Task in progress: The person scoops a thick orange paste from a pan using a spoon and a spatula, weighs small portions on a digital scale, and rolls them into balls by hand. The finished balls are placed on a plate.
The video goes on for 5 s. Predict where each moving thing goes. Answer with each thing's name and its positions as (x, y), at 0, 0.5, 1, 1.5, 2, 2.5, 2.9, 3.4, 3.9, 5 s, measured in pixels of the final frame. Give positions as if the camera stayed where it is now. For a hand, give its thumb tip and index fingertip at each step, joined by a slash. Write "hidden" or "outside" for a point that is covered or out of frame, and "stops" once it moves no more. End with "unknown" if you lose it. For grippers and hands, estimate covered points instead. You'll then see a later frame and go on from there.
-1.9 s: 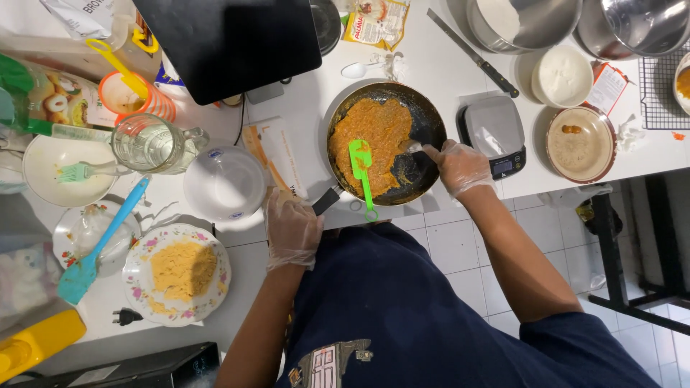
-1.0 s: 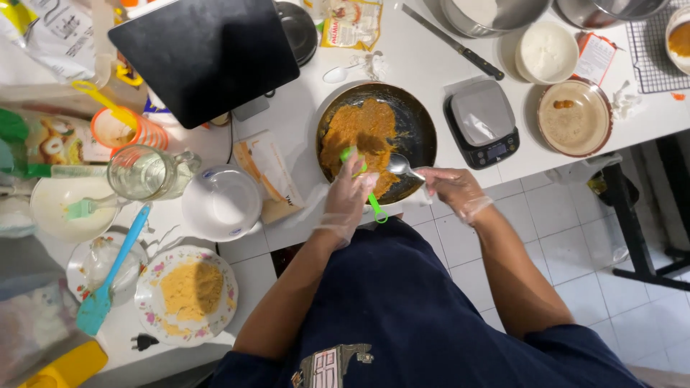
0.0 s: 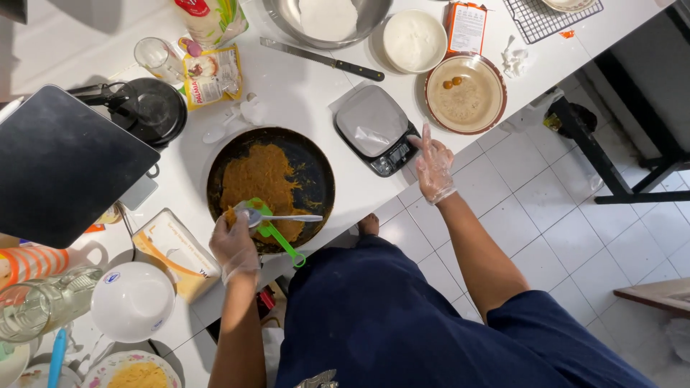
metal spoon: (276, 218) (276, 218) (276, 218) (305, 204) (310, 180) (302, 181) stops
small ball of orange paste: (230, 217) (236, 218) (236, 218) (277, 197) (258, 202) hidden hidden hidden hidden hidden
left hand: (246, 213)/(241, 208) (250, 212)/(252, 211) (249, 215)/(250, 214) (288, 194)/(280, 190) (266, 207)/(255, 201) (287, 226)/(285, 214) (235, 207)/(221, 189) (166, 176)/(138, 144) (174, 181)/(148, 156) (297, 207)/(295, 200)
right hand: (418, 159)/(424, 124) (417, 159)/(420, 123) (415, 158)/(419, 123) (319, 216)/(311, 183) (330, 190)/(321, 187) (266, 236)/(254, 225) (270, 223)/(265, 216) (282, 216)/(278, 210) (275, 216)/(272, 211) (287, 218)/(285, 209)

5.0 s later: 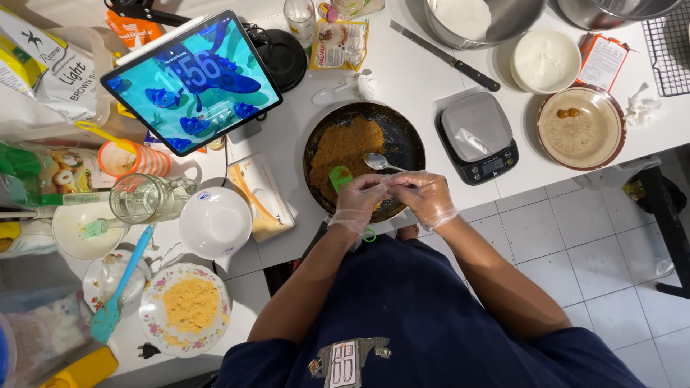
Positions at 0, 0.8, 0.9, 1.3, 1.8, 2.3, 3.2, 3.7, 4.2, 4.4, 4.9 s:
small ball of orange paste: hidden (419, 176) (439, 161) (472, 127) stops
small pinch of orange paste: hidden hidden hidden hidden hidden hidden hidden hidden (395, 178) (401, 178) (488, 116)
left hand: (388, 185)/(386, 178) (370, 159)/(361, 150) (374, 160)/(368, 151) (354, 174)/(351, 167) (338, 170)/(336, 165) (330, 180)/(328, 176) (335, 194)/(331, 185) (347, 189)/(346, 181) (397, 183)/(390, 173) (394, 175)/(391, 172) (365, 176)/(364, 174)
right hand: (383, 190)/(384, 181) (429, 174)/(425, 162) (451, 162)/(447, 152) (493, 124)/(489, 109) (450, 148)/(451, 145) (386, 194)/(387, 188) (380, 195)/(384, 189) (388, 190)/(391, 191) (396, 185)/(393, 181) (403, 180)/(400, 173) (487, 122)/(486, 116)

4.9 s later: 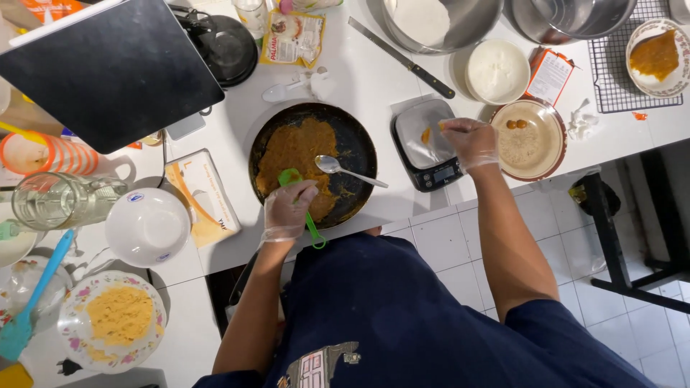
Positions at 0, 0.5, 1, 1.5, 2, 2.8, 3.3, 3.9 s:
small pinch of orange paste: (442, 126) (428, 131) hidden hidden hidden hidden hidden hidden
clear plastic sheet: (425, 134) (425, 134) (425, 134) (425, 134) (425, 134) (424, 118) (425, 122) (431, 136)
left hand: (314, 184)/(315, 180) (317, 190)/(313, 185) (314, 197)/(320, 178) (309, 196)/(314, 188) (415, 182)/(409, 155) (453, 173)/(440, 139) (445, 170)/(423, 153) (416, 139)/(426, 122)
right hand: (441, 132)/(440, 126) (442, 136)/(435, 128) (508, 112)/(501, 103) (487, 126)/(485, 116) (421, 140)/(419, 128) (436, 128)/(430, 119) (429, 137)/(425, 132) (473, 139)/(467, 129)

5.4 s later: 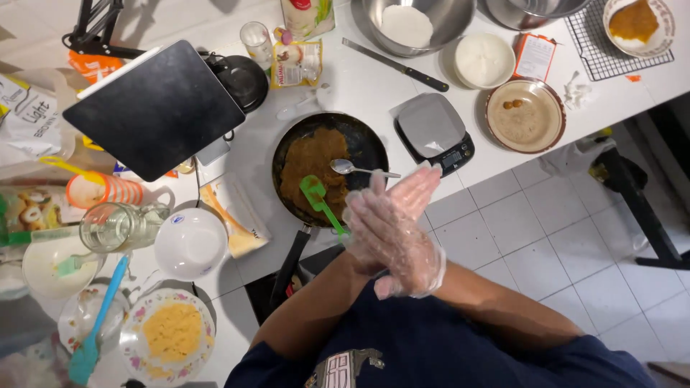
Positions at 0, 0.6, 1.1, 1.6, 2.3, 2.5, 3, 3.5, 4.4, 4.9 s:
left hand: (376, 191)/(432, 179) (372, 219)/(426, 218) (374, 232)/(419, 209) (413, 254)/(450, 225) (401, 260)/(425, 245) (417, 216)/(482, 207) (402, 193)/(464, 190) (429, 205)/(464, 172) (402, 184)/(447, 181) (407, 191)/(455, 186)
right hand: (380, 289)/(355, 206) (346, 297)/(338, 215) (363, 283)/(364, 198) (401, 234)/(417, 196) (386, 315)/(373, 232) (426, 262)/(440, 201) (387, 279)/(390, 201) (405, 262)/(403, 196) (457, 248)/(421, 169) (462, 167)/(416, 185)

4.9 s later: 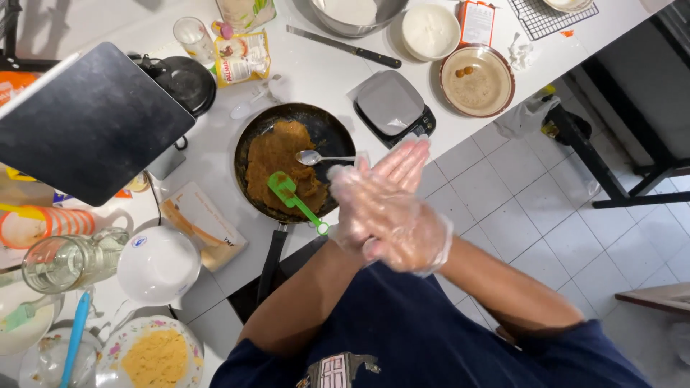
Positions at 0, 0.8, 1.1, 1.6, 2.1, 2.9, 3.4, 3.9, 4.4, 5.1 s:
small ball of orange paste: hidden hidden hidden hidden (376, 200) (429, 145) (458, 115) (476, 102) (476, 76) (469, 70)
left hand: (371, 165)/(417, 153) (383, 157)/(437, 144) (386, 145)/(443, 139) (365, 155)/(347, 142) (367, 154)/(405, 142) (402, 121)/(434, 106) (425, 89)/(458, 77) (397, 83)/(411, 86) (320, 132)/(342, 119) (287, 164)/(311, 137)
right hand: (421, 133)/(377, 154) (391, 282)/(347, 214) (453, 172)/(471, 156) (417, 160)/(427, 137) (432, 204)/(434, 143) (431, 211)/(425, 150) (513, 103)/(479, 79) (508, 78)/(471, 87) (512, 50)/(475, 72) (521, 33)/(483, 53)

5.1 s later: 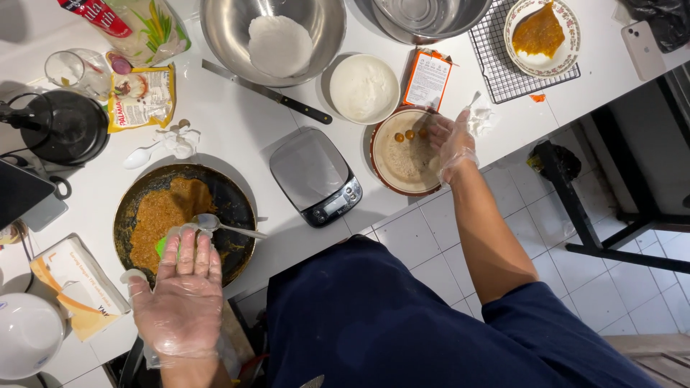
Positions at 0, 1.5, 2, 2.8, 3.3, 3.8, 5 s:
small lump of orange paste: hidden hidden hidden hidden (263, 189) (298, 169) (298, 169)
left hand: (130, 278)/(175, 235) (55, 377)/(58, 328) (51, 358)/(53, 317) (196, 258)/(193, 246) (173, 249)/(172, 240) (166, 261)/(164, 255) (200, 257)/(191, 240)
right hand: (470, 112)/(433, 119) (200, 248)/(203, 232) (209, 231)/(212, 226) (169, 273)/(160, 264) (264, 193)/(263, 185) (325, 151)/(320, 134) (223, 262)/(207, 235)

